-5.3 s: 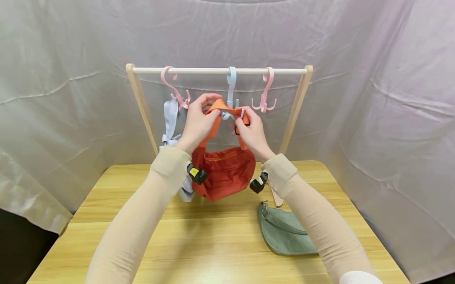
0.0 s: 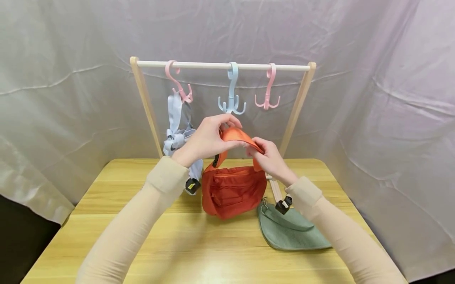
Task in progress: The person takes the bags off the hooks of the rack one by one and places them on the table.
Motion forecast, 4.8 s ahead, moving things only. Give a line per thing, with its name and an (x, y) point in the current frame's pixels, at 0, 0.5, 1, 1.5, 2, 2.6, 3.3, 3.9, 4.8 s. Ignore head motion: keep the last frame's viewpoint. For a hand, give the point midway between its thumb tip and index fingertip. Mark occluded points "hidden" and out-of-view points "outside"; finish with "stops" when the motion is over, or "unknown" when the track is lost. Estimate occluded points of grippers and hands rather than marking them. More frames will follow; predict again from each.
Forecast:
red-orange waist bag: (233, 190) (233, 192) (232, 193) (231, 194) (234, 189) (238, 189) (246, 185) (246, 190) (227, 213)
left hand: (243, 136) (243, 135) (239, 133) (239, 145) (244, 167) (234, 170) (230, 187) (225, 193) (212, 205)
right hand: (247, 149) (250, 164) (250, 170) (253, 167) (262, 159) (263, 159) (268, 157) (273, 160) (262, 193)

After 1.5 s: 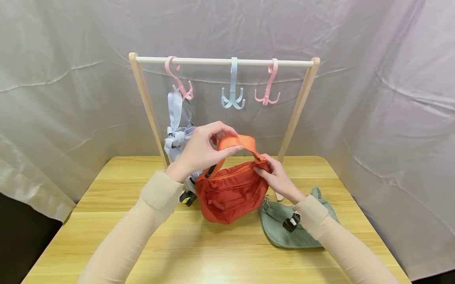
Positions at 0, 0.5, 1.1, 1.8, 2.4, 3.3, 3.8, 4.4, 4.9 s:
red-orange waist bag: (232, 192) (235, 187) (239, 187) (247, 183) (248, 188) (228, 211) (228, 218) (230, 217) (232, 215)
left hand: (240, 143) (245, 165) (235, 168) (231, 185) (226, 191) (213, 203) (209, 208) (231, 204) (236, 213)
right hand: (255, 165) (264, 157) (264, 157) (270, 155) (275, 158) (264, 191) (257, 200) (251, 196) (253, 195)

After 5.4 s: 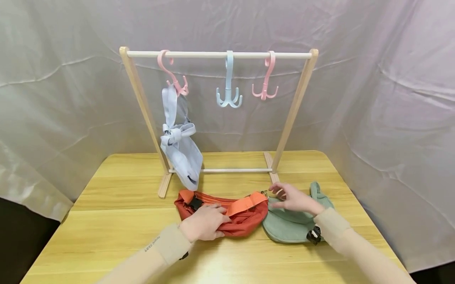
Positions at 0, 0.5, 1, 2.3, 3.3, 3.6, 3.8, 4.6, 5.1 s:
red-orange waist bag: (229, 215) (228, 215) (226, 215) (224, 212) (223, 215) (229, 216) (216, 219) stops
green shoulder bag: (297, 221) (298, 221) (299, 220) (309, 218) stops
left hand: (229, 229) (230, 229) (230, 231) (224, 228) (227, 229) (233, 219) (233, 206) (192, 141) (173, 127)
right hand: (270, 198) (275, 209) (280, 206) (260, 192) (252, 199) (250, 195) (247, 189) (225, 174) (207, 176)

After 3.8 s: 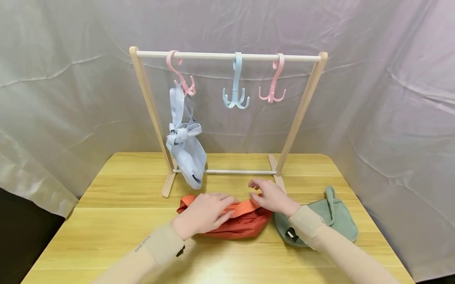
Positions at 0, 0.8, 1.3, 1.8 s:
left hand: (237, 207) (198, 141) (180, 127) (184, 125)
right hand: (251, 190) (230, 175) (212, 177) (203, 184)

